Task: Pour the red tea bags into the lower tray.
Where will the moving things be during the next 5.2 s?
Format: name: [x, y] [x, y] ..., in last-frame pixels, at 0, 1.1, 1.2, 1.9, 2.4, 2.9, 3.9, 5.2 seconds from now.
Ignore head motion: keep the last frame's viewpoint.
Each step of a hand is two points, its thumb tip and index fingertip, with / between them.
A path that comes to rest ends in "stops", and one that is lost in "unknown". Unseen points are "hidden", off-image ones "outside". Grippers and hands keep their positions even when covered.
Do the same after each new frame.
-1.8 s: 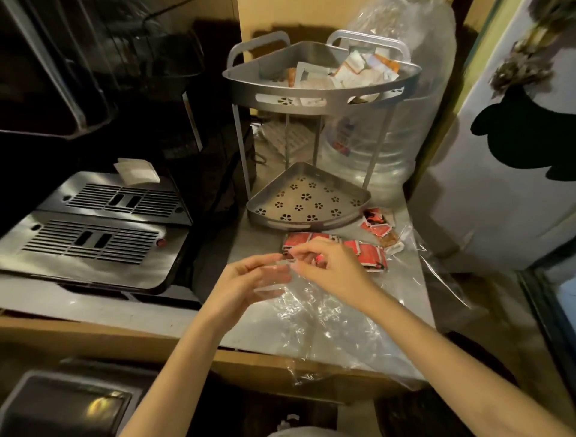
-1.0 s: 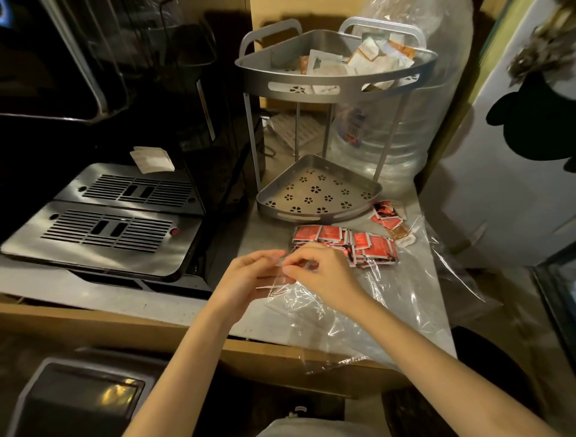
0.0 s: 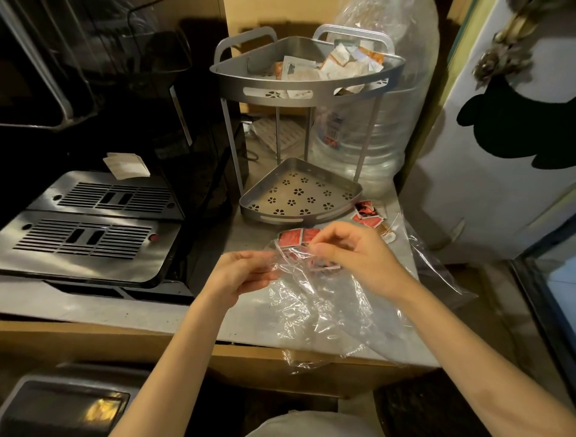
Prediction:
large clear plastic bag: [328, 297] [334, 293] [334, 293] [339, 284] [351, 265] [359, 260] [354, 267] [362, 255]
left hand: [273, 261]/[275, 258] [326, 241]/[330, 254] [312, 206]/[327, 237] [327, 253]/[327, 254] [312, 250]/[313, 252] [308, 231]/[307, 245] [356, 247]/[376, 248] [355, 225]/[352, 226]
right hand: [310, 251]/[308, 248] [327, 267]/[320, 260] [328, 265]/[323, 262] [351, 239]/[345, 241] [387, 217]/[381, 220] [400, 209]/[391, 212] [411, 208]/[407, 185] [438, 216]/[426, 207]

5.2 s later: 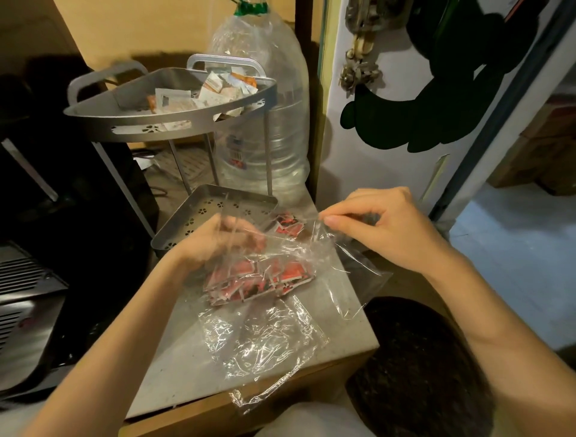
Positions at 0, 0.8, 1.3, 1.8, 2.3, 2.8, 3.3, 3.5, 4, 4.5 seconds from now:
large clear plastic bag: [275, 270] [272, 301] [289, 337] [288, 346] [285, 353] [260, 322] [250, 313] [238, 316] [250, 304] [271, 251]
large bunch of red tea bags: [258, 279] [258, 279] [258, 279] [264, 283] [257, 282] [256, 276] [276, 254] [295, 263] [313, 277] [334, 235]
left hand: [262, 242]/[265, 242] [249, 243]/[265, 240] [241, 286]/[281, 283] [250, 288]/[266, 264] [209, 280]/[207, 296] unknown
right hand: [324, 218]/[314, 212] [351, 342]/[326, 321] [323, 250]/[320, 257] [296, 273]/[307, 273] [299, 268]/[311, 275] [291, 262]/[291, 265] [325, 220]/[298, 239] [306, 234]/[289, 255] [301, 241]/[294, 262] [331, 210]/[319, 223]

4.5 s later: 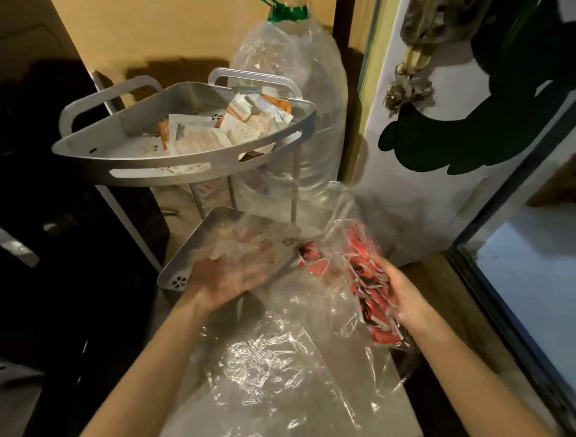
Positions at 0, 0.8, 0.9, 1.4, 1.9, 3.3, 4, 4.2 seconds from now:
large clear plastic bag: [292, 297] [267, 270] [261, 266] [265, 254] [267, 254] [227, 235] [230, 226] [233, 223]
large bunch of red tea bags: [371, 288] [318, 264] [310, 262] [315, 245] [283, 242] [223, 217] [233, 219] [239, 218]
right hand: [367, 256]/[351, 266] [324, 232]/[337, 236] [315, 229]/[328, 233] [326, 211]/[338, 218] [285, 207]/[297, 207] [274, 228]/[270, 216] [278, 193]/[274, 187] [287, 179]/[278, 174]

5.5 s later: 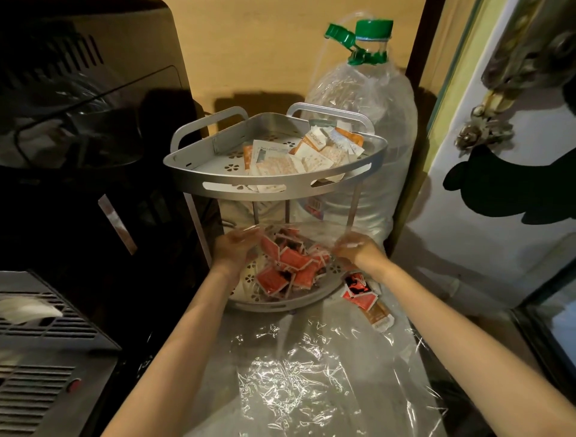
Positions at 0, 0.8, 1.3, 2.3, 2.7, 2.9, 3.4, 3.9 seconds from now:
large clear plastic bag: [292, 257] [286, 236] [290, 231] [290, 225] [296, 225] [296, 236] [296, 243] [318, 237]
large bunch of red tea bags: [291, 261] [291, 263] [290, 268] [291, 276] [293, 287] stops
left hand: [264, 233]/[263, 228] [235, 216]/[233, 209] [251, 238]/[248, 237] [235, 208]/[232, 194] [244, 213]/[241, 203] [242, 217]/[240, 206] [240, 227]/[234, 210] [260, 289]/[263, 279]
right hand: [330, 249]/[332, 243] [334, 208]/[332, 200] [339, 199]/[335, 192] [336, 199]/[341, 188] [348, 198]/[357, 185] [352, 208]/[359, 194] [354, 219]/[362, 216] [375, 229]/[380, 225]

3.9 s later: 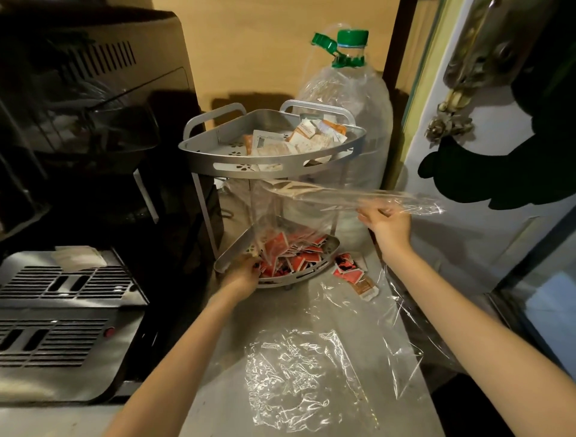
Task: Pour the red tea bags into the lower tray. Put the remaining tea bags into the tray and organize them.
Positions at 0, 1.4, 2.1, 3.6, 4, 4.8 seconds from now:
large clear plastic bag: [311, 216] [344, 242] [338, 340] [337, 364] [339, 355] [339, 355]
left hand: [260, 265]/[262, 258] [272, 246]/[299, 252] [266, 337]/[270, 330] [334, 340]/[332, 311] [349, 289]/[352, 281] [347, 278]/[352, 262]
right hand: [358, 205]/[362, 203] [406, 237]/[410, 241] [387, 368]/[388, 374] [366, 325]/[377, 303] [373, 266]/[368, 262] [356, 268]/[359, 266]

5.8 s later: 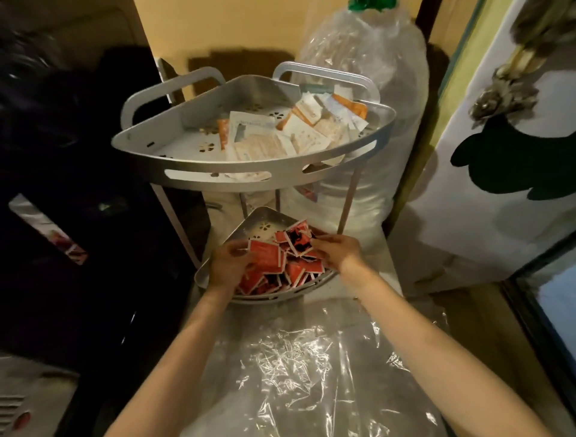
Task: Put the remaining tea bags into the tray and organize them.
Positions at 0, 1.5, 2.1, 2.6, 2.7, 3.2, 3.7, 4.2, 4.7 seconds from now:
orange tea bag: [374, 303] [374, 303] [376, 302] [389, 265] [393, 257] [437, 153] [296, 87] [269, 119] [298, 119]
white tea bag: hidden hidden [358, 289] [374, 251] [380, 240] [403, 142] [240, 105] [237, 121] [249, 138]
left hand: [259, 255]/[253, 245] [365, 277]/[367, 267] [369, 277]/[373, 262] [379, 252]/[376, 251] [386, 243]/[383, 241] [423, 154]/[425, 125] [242, 84]/[229, 75] [231, 116]/[220, 121] [380, 190]/[383, 179]
right hand: [310, 247]/[312, 244] [375, 281]/[379, 291] [368, 298]/[375, 299] [390, 266]/[394, 261] [393, 256]/[395, 251] [434, 149]/[428, 146] [289, 82]/[308, 76] [270, 115]/[276, 106] [401, 110]/[400, 92]

